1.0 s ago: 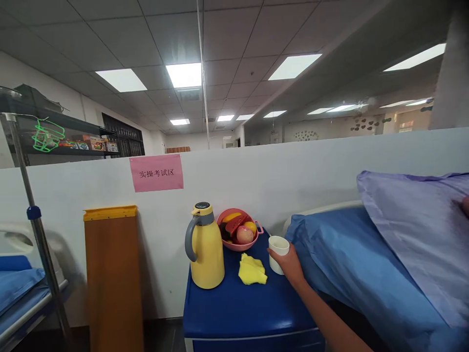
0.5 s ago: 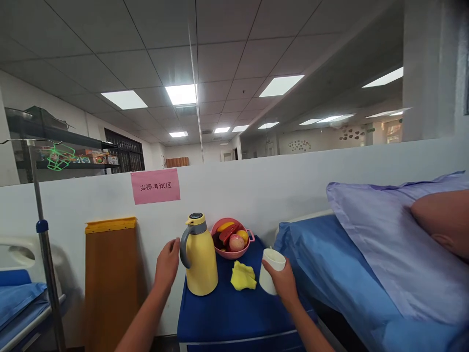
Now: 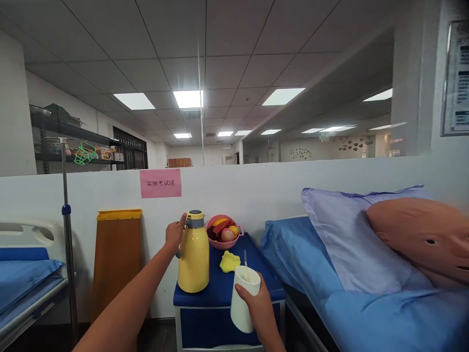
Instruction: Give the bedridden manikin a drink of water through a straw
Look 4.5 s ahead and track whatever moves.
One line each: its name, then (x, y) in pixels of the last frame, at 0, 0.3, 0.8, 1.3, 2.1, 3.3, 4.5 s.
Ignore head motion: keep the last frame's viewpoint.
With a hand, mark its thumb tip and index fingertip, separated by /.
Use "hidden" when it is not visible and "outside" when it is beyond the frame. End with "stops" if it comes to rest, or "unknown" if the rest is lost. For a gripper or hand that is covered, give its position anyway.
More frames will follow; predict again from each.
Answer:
white cup with straw: (245, 298) (246, 307) (245, 317) (251, 328) (254, 346) (260, 334) (264, 337)
yellow thermos jug: (193, 254) (181, 254) (174, 239) (179, 245) (198, 256) (203, 251) (209, 253)
left hand: (186, 212)/(184, 230) (193, 198)/(181, 216) (236, 194)/(200, 200) (269, 229)/(224, 220) (299, 262)/(246, 238) (293, 249)/(253, 231) (305, 258)/(259, 236)
right hand: (239, 281)/(246, 272) (236, 286)/(243, 275) (230, 295)/(242, 278) (235, 304)/(247, 281) (237, 315)/(249, 291) (243, 308)/(257, 286) (248, 308)/(260, 289)

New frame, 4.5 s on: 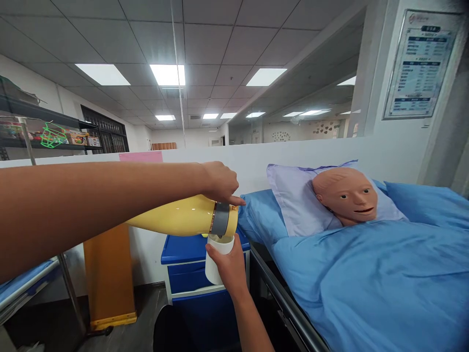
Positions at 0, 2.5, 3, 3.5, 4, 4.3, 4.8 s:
white cup with straw: (219, 259) hidden hidden (384, 227) (408, 242) stops
yellow thermos jug: (185, 216) (201, 198) (201, 198) hidden hidden hidden hidden
yellow cloth: hidden (212, 228) (245, 229) (292, 230) (342, 229) (341, 224) (341, 231)
left hand: (246, 205)/(221, 197) (211, 233)/(210, 224) unknown

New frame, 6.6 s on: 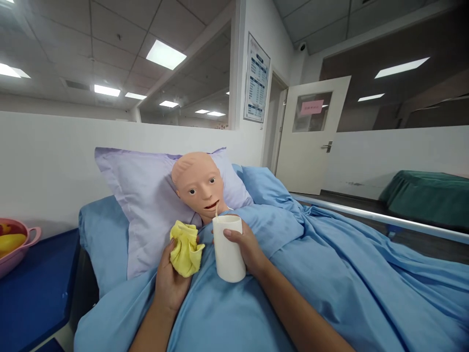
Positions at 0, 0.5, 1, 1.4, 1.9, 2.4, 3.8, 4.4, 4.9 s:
right hand: (222, 230)/(221, 221) (230, 222)/(225, 216) (226, 230)/(227, 216) (225, 227)/(226, 215) (223, 227)/(224, 217) (220, 231)/(221, 220) stops

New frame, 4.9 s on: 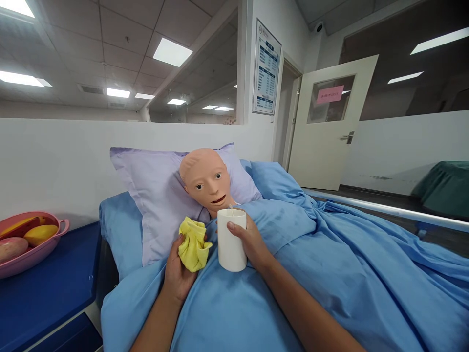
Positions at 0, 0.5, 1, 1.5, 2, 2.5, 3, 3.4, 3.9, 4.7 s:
white cup with straw: (232, 240) (231, 241) (236, 241) (249, 228) (248, 230) (247, 231) (246, 232) (248, 231) (247, 232) (238, 239)
yellow cloth: (193, 244) (194, 244) (189, 232) (226, 193) (236, 201) (224, 199) (238, 194) (227, 201) (228, 190) (202, 221)
left hand: (186, 234)/(195, 229) (186, 234)/(195, 229) (185, 225)/(179, 218) (237, 205)/(241, 202) (230, 212)/(241, 205) (234, 214)/(241, 207) (242, 205)/(252, 198) (236, 215)/(241, 207) (243, 206)/(251, 199) (198, 215)/(198, 214)
right hand: (225, 222)/(226, 215) (224, 227)/(224, 216) (229, 230)/(235, 213) (253, 209)/(257, 208) (249, 211)/(254, 208) (249, 212)/(254, 208) (246, 212)/(253, 209) (248, 212)/(254, 208) (247, 212)/(253, 209) (230, 230)/(237, 212)

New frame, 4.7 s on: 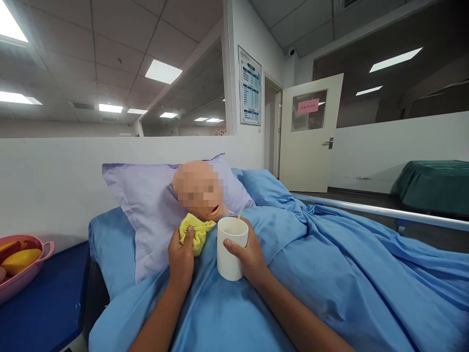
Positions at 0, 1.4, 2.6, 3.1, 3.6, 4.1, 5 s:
white cup with straw: (232, 248) (222, 255) stops
yellow cloth: (196, 233) (189, 242) stops
left hand: (191, 227)/(192, 226) (182, 235)/(187, 230) stops
right hand: (223, 241)/(229, 221) (216, 244)/(219, 229) stops

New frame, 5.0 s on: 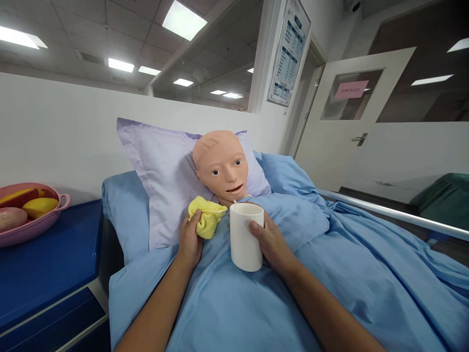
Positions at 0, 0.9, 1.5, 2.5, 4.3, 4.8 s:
white cup with straw: (246, 237) (247, 236) (265, 230) (264, 227) (232, 230) (63, 258)
yellow cloth: (207, 216) (212, 214) (268, 192) (240, 200) outside outside
left hand: (200, 208)/(204, 205) (222, 224)/(212, 211) (260, 196)/(270, 186) (243, 215)/(248, 214) outside outside
right hand: (247, 220)/(239, 209) (248, 218)/(240, 206) (278, 207)/(272, 201) (275, 206)/(269, 201) (233, 207)/(233, 206) (53, 234)/(81, 223)

